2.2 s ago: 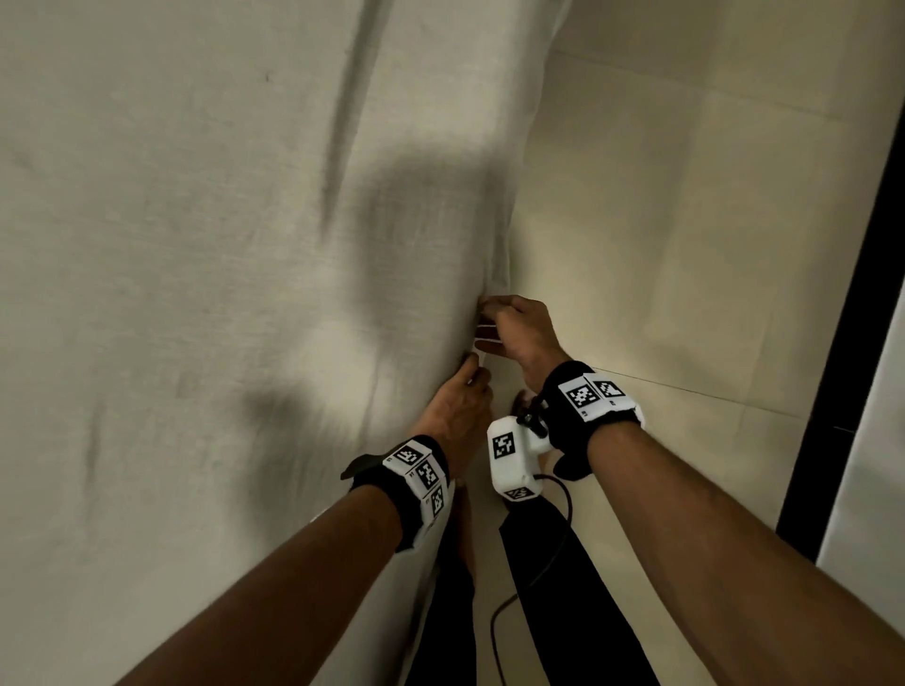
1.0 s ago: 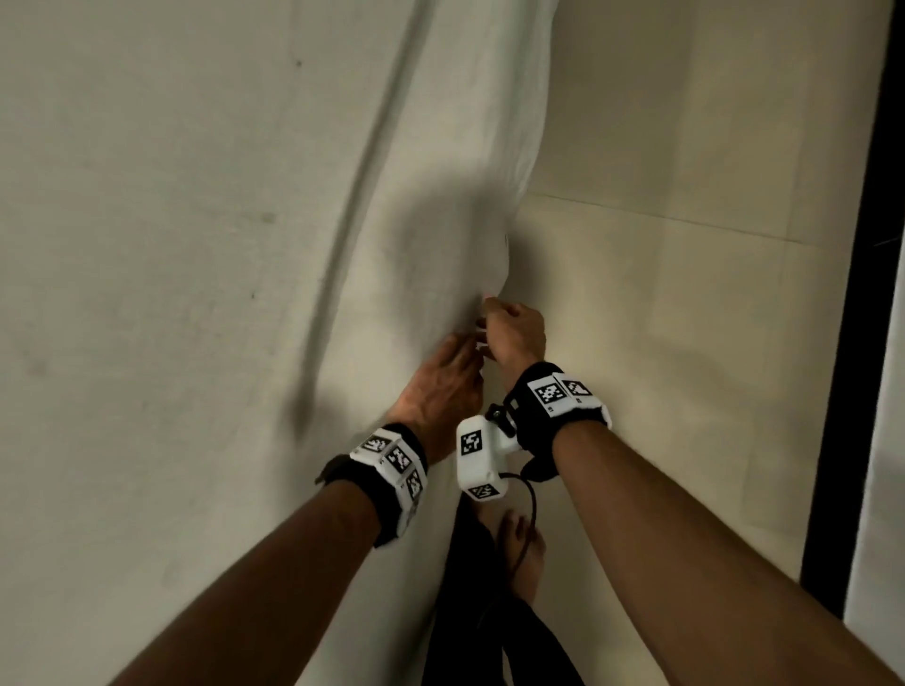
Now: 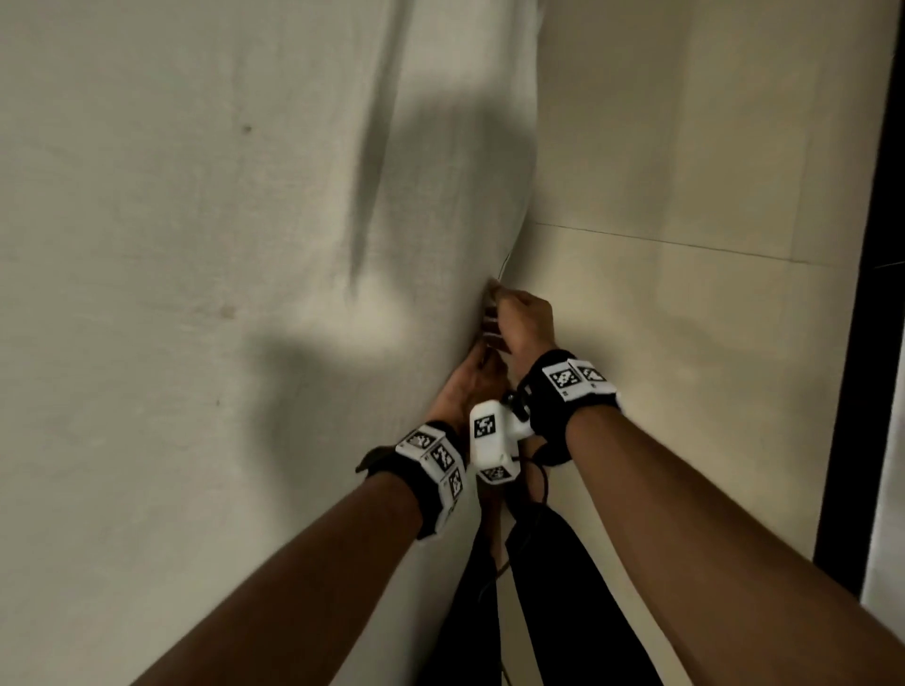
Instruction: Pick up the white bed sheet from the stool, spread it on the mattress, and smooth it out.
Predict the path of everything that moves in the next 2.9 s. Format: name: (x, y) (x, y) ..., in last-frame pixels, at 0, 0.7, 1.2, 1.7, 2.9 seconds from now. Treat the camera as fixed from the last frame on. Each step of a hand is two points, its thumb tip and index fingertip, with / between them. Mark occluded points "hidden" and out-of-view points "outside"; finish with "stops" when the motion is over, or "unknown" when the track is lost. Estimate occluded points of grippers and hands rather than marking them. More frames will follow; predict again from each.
white bed sheet: (254, 304) (277, 217) (283, 76) (298, 49) outside
left hand: (480, 353)/(472, 310) (501, 358)/(514, 332) (504, 216)/(503, 211) (532, 179)/(541, 162) (543, 100)/(542, 97)
right hand: (486, 282)/(480, 299) (493, 258)/(487, 262) (508, 87)/(507, 103) (523, 97)/(518, 108) outside

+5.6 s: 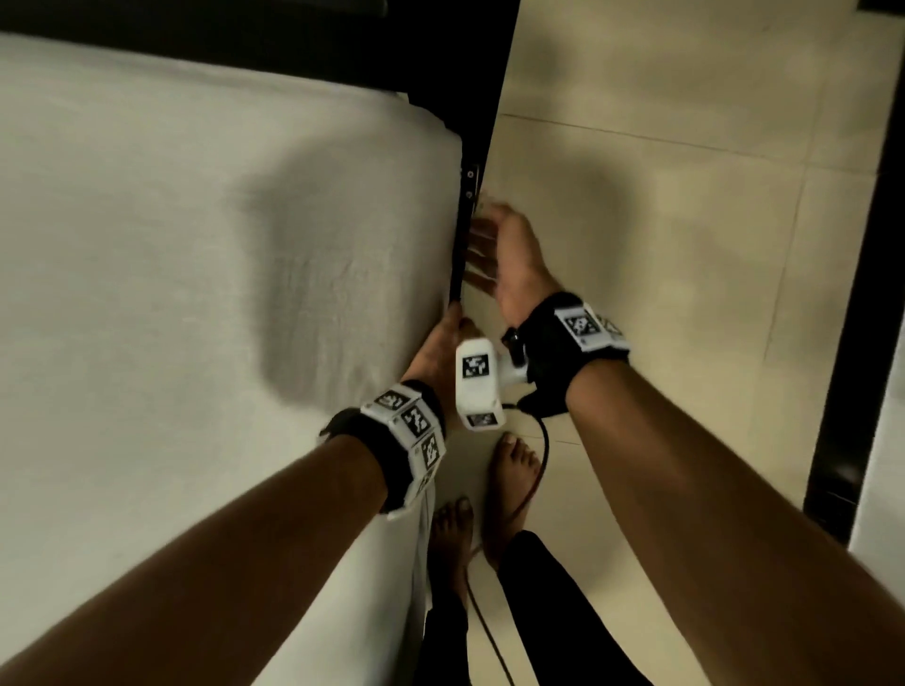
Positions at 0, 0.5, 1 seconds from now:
white bed sheet: hidden (209, 416) (201, 447)

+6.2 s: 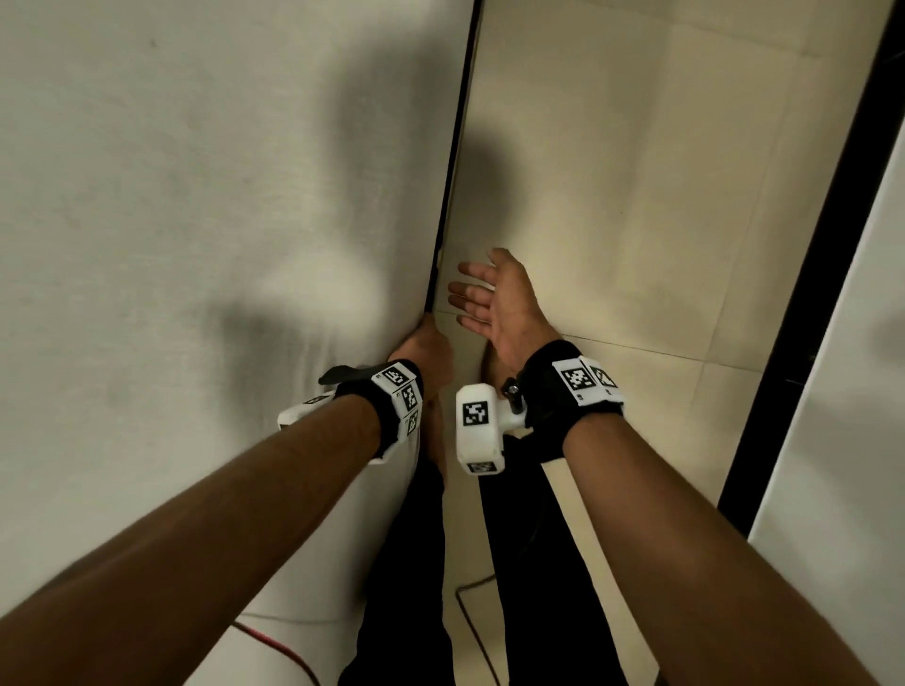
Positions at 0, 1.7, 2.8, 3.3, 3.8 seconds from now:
white bed sheet: (219, 262) (203, 440) (217, 568) (204, 583) (201, 564)
left hand: (449, 372)/(442, 364) (423, 499)/(412, 476) (394, 560)/(395, 536) unknown
right hand: (491, 256)/(458, 271) (444, 422)/(418, 425) (398, 529)/(379, 521) (385, 514)/(367, 527) (418, 566)/(396, 565)

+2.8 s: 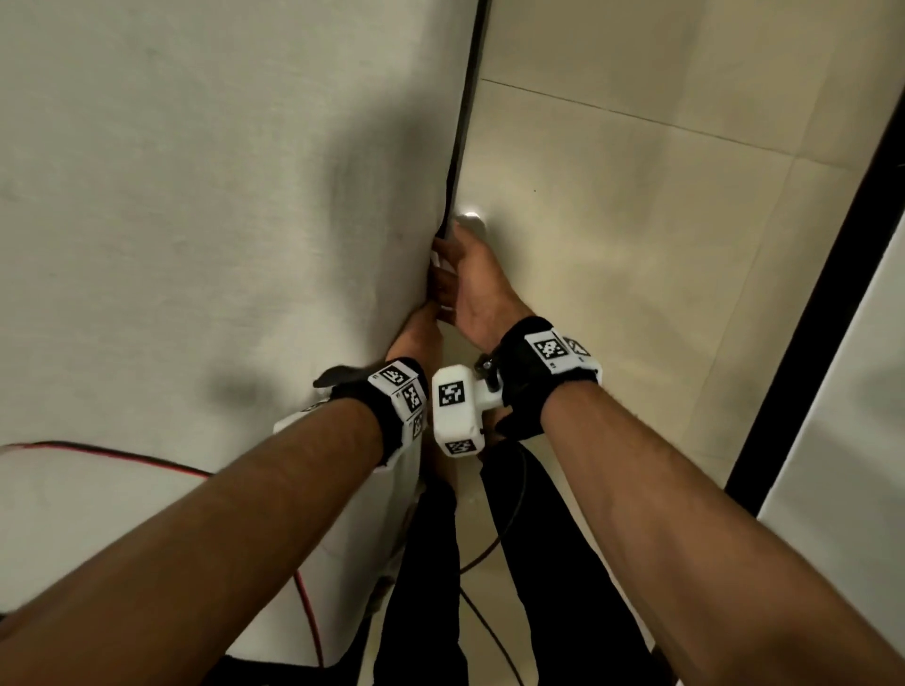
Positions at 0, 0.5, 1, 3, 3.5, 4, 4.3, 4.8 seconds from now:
white bed sheet: (226, 269) (212, 259) (206, 287) (196, 434) (201, 464) (193, 477) (186, 502) (202, 491)
right hand: (447, 227)/(419, 246) (431, 212)/(405, 249) (468, 286)/(439, 298) (433, 456)/(417, 459) (394, 475)/(367, 488) (428, 500)/(403, 505) (432, 549)/(411, 550) (405, 560)/(379, 568)

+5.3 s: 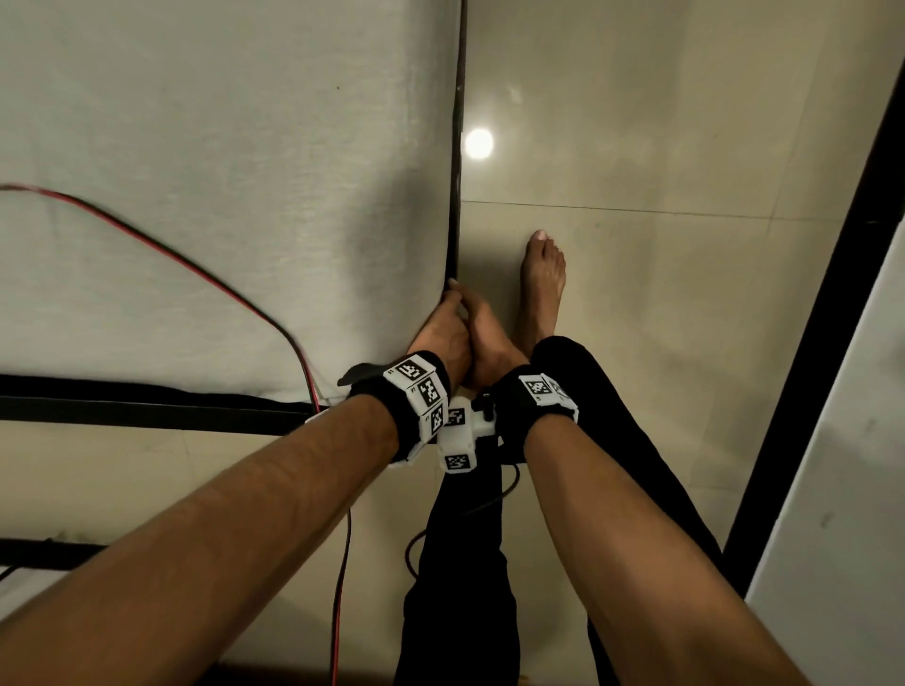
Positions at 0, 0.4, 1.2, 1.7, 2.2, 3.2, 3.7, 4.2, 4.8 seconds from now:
white bed sheet: (226, 198) (222, 193) (212, 176) (193, 172) (127, 127) outside stops
left hand: (456, 374)/(462, 334) (463, 377)/(463, 367) (452, 379)/(456, 363) (446, 375)/(443, 356) (434, 400)/(437, 379) (147, 467)/(142, 405) outside outside outside
right hand: (432, 282)/(432, 311) (475, 292)/(452, 332) (447, 270)/(440, 303) (432, 256)/(443, 312) (464, 304)/(474, 308) (249, 377)/(274, 304) (8, 429)/(27, 378) outside outside

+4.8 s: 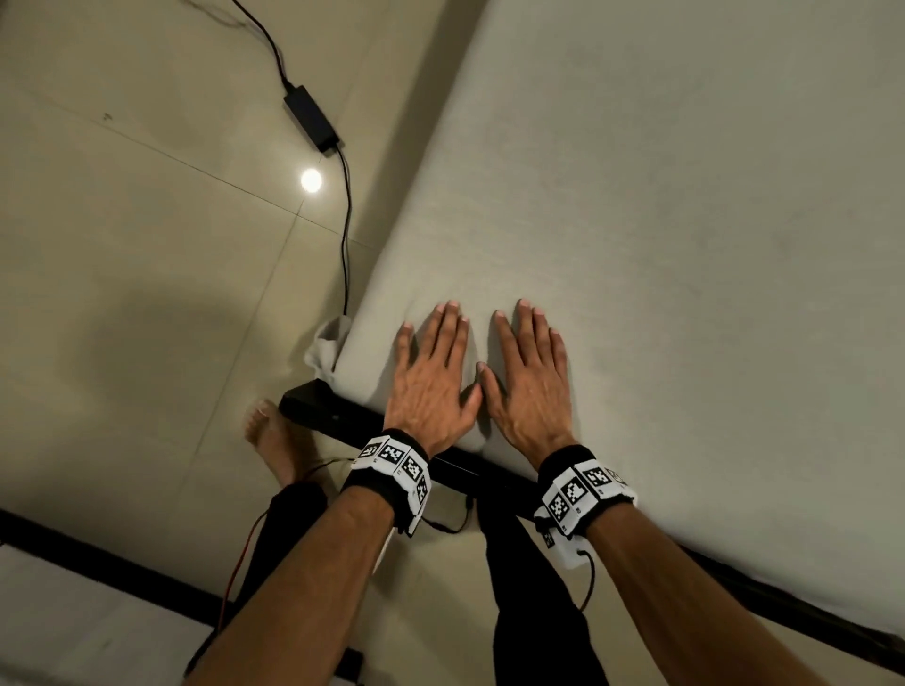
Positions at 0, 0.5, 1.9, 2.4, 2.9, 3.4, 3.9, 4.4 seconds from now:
white bed sheet: (658, 283) (621, 263) (617, 238) (617, 234) (603, 248) (605, 256) (602, 242) (601, 235)
left hand: (481, 377)/(459, 319) (371, 357)/(355, 357) (362, 340)/(361, 355) (350, 360)/(353, 363) (334, 379)/(322, 381) (343, 374)/(339, 367) (350, 342)/(348, 332) (344, 337)/(343, 353)
right hand: (490, 364)/(511, 318) (342, 330)/(368, 333) (332, 330)/(334, 328) (333, 333)/(361, 332) (332, 342)/(357, 327) (338, 343)/(359, 335) (335, 344)/(354, 334) (332, 338)/(351, 333)

